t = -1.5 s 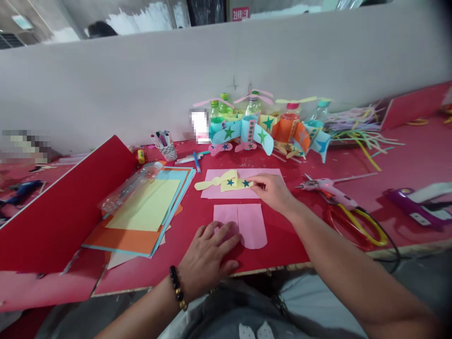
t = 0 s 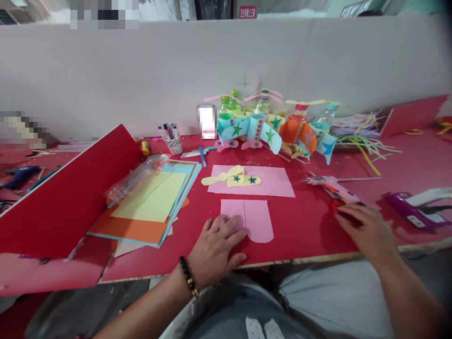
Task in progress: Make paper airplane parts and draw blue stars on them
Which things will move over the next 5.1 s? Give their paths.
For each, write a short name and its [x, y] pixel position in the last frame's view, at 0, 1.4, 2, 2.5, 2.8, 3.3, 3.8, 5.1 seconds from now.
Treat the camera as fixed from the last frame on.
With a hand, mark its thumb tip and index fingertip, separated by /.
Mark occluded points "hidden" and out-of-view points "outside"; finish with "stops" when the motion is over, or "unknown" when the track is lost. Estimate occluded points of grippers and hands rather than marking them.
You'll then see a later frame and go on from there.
blue marker pen: [203, 156] [203, 156] [219, 165] [241, 177] [277, 230] [303, 201] [292, 213] [289, 216]
left hand: [246, 256]/[250, 233] [204, 171]/[196, 183] [207, 156]/[201, 152] [232, 191]/[230, 187] [277, 259]/[271, 244] [273, 277]/[276, 242] [270, 275]/[279, 242] [269, 275]/[279, 247]
right hand: [338, 214]/[338, 210] [287, 223]/[281, 219] [288, 219]/[284, 218] [288, 225]/[285, 209] [284, 235]/[269, 221] [283, 200]/[278, 196] [272, 212]/[270, 210] [271, 217]/[270, 218]

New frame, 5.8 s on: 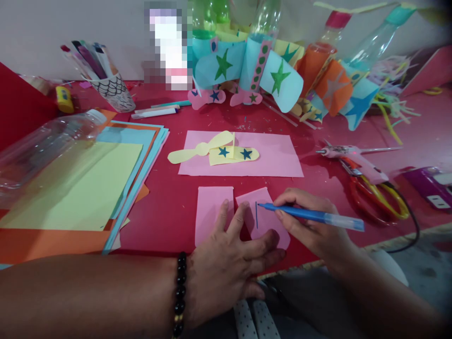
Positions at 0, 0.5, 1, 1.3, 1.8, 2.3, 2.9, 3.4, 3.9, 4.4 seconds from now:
blue marker pen: [311, 216] [307, 213] [312, 216] [325, 221] [332, 228] [315, 228] [313, 230] [314, 233] [332, 224] [307, 234]
right hand: [278, 212]/[276, 210] [276, 209]/[274, 207] [280, 212]/[278, 213] [288, 217]/[288, 225] [290, 224]/[290, 227] [279, 227]/[278, 230] [278, 229]/[277, 233] [282, 233]/[280, 237] [289, 220]/[289, 221] [271, 226]/[271, 228]

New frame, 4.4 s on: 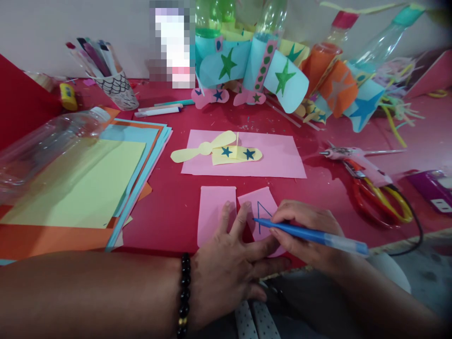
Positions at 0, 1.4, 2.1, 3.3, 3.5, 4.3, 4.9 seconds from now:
blue marker pen: [311, 235] [324, 228] [309, 233] [304, 233] [311, 230] [303, 233] [316, 235]
right hand: [274, 227]/[275, 229] [285, 222]/[286, 222] [274, 229]/[272, 228] [270, 227]/[266, 228] [274, 226]/[273, 225] [271, 229]/[268, 231] [280, 229]/[280, 232]

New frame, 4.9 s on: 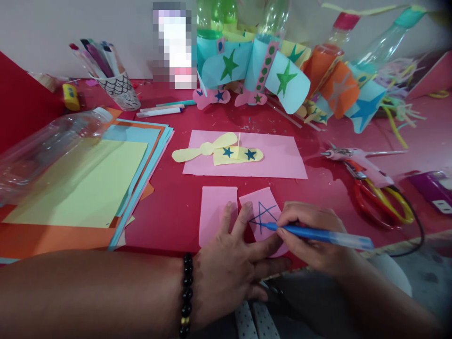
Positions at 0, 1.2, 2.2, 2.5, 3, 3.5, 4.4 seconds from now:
blue marker pen: [318, 235] [347, 239] [346, 235] [349, 237] [348, 237] [339, 223] [339, 227]
left hand: [274, 299]/[294, 265] [271, 297]/[293, 264] [271, 298]/[291, 264] [269, 296]/[292, 263] [270, 296]/[293, 263] [272, 299]/[296, 262] [241, 290]/[272, 245]
right hand: [281, 230]/[281, 232] [301, 230]/[306, 238] [302, 228]/[307, 235] [303, 229]/[309, 237] [303, 231]/[308, 238] [301, 215]/[302, 212] [303, 221]/[301, 215]

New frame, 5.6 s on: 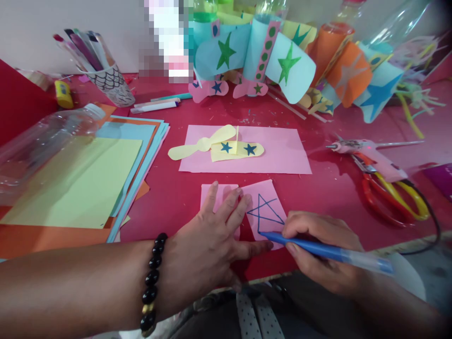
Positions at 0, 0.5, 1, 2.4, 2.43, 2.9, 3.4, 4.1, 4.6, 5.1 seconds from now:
blue marker pen: [326, 251] [346, 223] [340, 223] [339, 230] [339, 230] [332, 242] [333, 242] [331, 251] [325, 257] [323, 253]
left hand: [246, 292]/[273, 241] [243, 294]/[274, 242] [242, 293]/[273, 237] [247, 289]/[275, 237] [248, 289]/[274, 237] [249, 289]/[278, 234] [239, 296]/[278, 240] stops
right hand: [291, 242]/[289, 244] [306, 210]/[307, 209] [302, 213]/[303, 210] [300, 216]/[303, 215] [300, 217]/[303, 215] [296, 227]/[296, 226] [296, 227]/[296, 226] [295, 237]/[293, 238] [289, 243]/[286, 246] [290, 242]/[287, 244]

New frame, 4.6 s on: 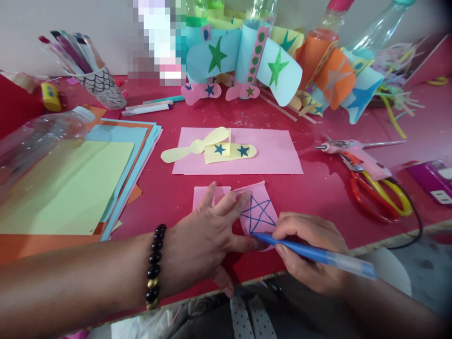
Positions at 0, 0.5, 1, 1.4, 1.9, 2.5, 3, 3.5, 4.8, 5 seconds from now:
blue marker pen: [314, 254] [313, 251] [319, 234] [324, 226] [323, 223] [329, 214] [347, 217] [346, 214] [362, 216] [355, 205]
plain pink paper wing: [210, 200] [210, 200] [210, 200] [210, 200] [210, 200] [210, 200] [210, 200] [210, 200] [275, 212] [279, 206]
left hand: [236, 302]/[264, 239] [234, 301]/[266, 236] [239, 303]/[268, 240] [237, 300]/[271, 241] [234, 301]/[270, 244] [235, 304]/[271, 243] [233, 300]/[271, 243] [227, 279]/[261, 223] [296, 228]/[278, 207] [267, 204]/[250, 192]
right hand: [281, 242]/[278, 245] [282, 242]/[278, 244] [287, 227]/[286, 227] [290, 219]/[292, 220] [291, 215]/[292, 217] [295, 205]/[295, 207] [311, 203]/[310, 197] [316, 202]/[309, 189] [322, 223]/[329, 196] [316, 206]/[328, 189]

